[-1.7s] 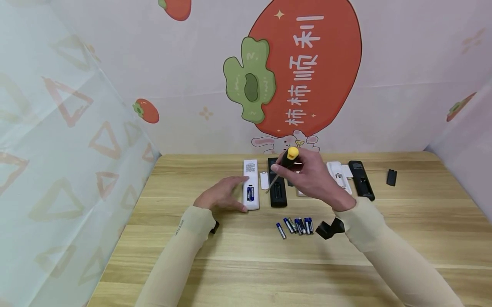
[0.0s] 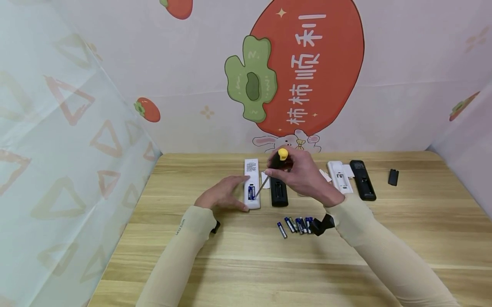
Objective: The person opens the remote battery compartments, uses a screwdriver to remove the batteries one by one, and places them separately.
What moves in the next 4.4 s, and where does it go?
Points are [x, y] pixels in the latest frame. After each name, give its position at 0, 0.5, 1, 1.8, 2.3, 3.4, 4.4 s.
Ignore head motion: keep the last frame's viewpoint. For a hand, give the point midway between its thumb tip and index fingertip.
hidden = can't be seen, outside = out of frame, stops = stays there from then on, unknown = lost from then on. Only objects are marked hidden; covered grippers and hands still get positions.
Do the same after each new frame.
black and yellow screwdriver: [272, 170] [271, 170] [267, 171] [252, 207] [267, 178] [257, 175] [261, 203]
right hand: [264, 168] [263, 168] [258, 172] [244, 215] [257, 183] [248, 180] [252, 212]

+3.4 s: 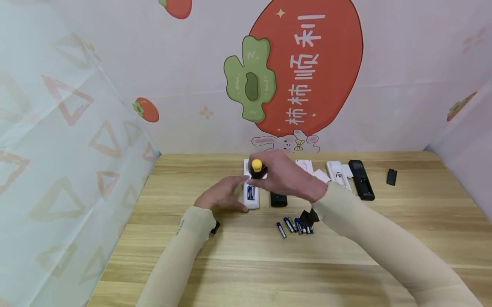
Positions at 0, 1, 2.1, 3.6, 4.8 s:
black and yellow screwdriver: [256, 175] [260, 203] [259, 199] [259, 196] [262, 195]
right hand: [247, 180] [252, 212] [250, 207] [251, 203] [253, 203]

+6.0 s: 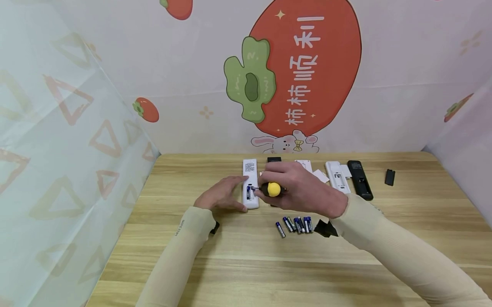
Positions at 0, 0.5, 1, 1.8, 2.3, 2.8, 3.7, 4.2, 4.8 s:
black and yellow screwdriver: [265, 189] [275, 199] [286, 211] [296, 211] [297, 209] [302, 209] [306, 204] stops
blue and silver battery: [253, 190] [259, 201] [264, 217] [272, 217] [271, 214] [269, 219] [268, 231] [262, 225] [262, 225]
left hand: [244, 193] [244, 194] [244, 194] [256, 203] [268, 219] [268, 223] [267, 229] [258, 204] [246, 191]
right hand: [256, 195] [264, 204] [275, 218] [287, 218] [287, 215] [292, 215] [300, 210] [298, 210] [295, 210]

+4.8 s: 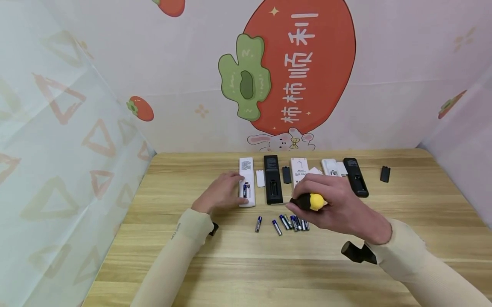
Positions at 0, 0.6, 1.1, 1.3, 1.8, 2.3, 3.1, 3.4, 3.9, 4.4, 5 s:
black and yellow screwdriver: [298, 202] [286, 187] [269, 173] [264, 171] [260, 169] [257, 171] [256, 172] [255, 173] [251, 169] [253, 158] [251, 159]
right hand: [290, 208] [276, 190] [260, 176] [255, 172] [251, 170] [249, 175] [247, 176] [246, 178] [243, 173] [244, 161] [243, 161]

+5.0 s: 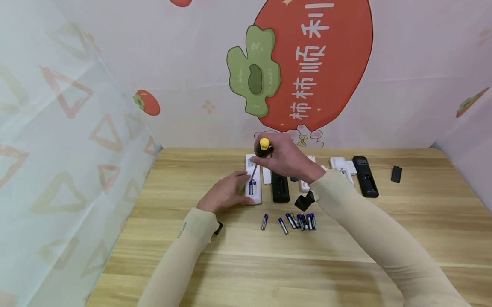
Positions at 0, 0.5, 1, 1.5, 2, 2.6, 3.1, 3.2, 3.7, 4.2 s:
black and yellow screwdriver: [259, 157] [262, 155] [273, 149] [275, 150] [276, 152] [278, 152] [280, 153] [280, 153] [283, 155] [287, 155]
right hand: [250, 158] [253, 156] [265, 145] [268, 147] [269, 148] [271, 148] [273, 148] [274, 148] [278, 146] [283, 148]

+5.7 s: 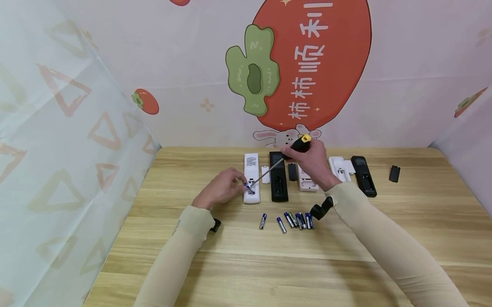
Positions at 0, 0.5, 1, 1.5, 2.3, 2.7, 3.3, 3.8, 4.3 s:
black and yellow screwdriver: [288, 154] [297, 154] [307, 157] [316, 160] [329, 162] [333, 164] [341, 164] [354, 173] [348, 207]
blue and silver battery: [248, 188] [244, 185] [248, 190] [257, 199] [268, 221] stops
left hand: [242, 188] [236, 185] [240, 189] [251, 199] [266, 216] [268, 215] [261, 195] [245, 175] [242, 173]
right hand: [283, 147] [293, 144] [304, 150] [315, 152] [327, 156] [333, 156] [338, 155] [335, 165] [324, 203]

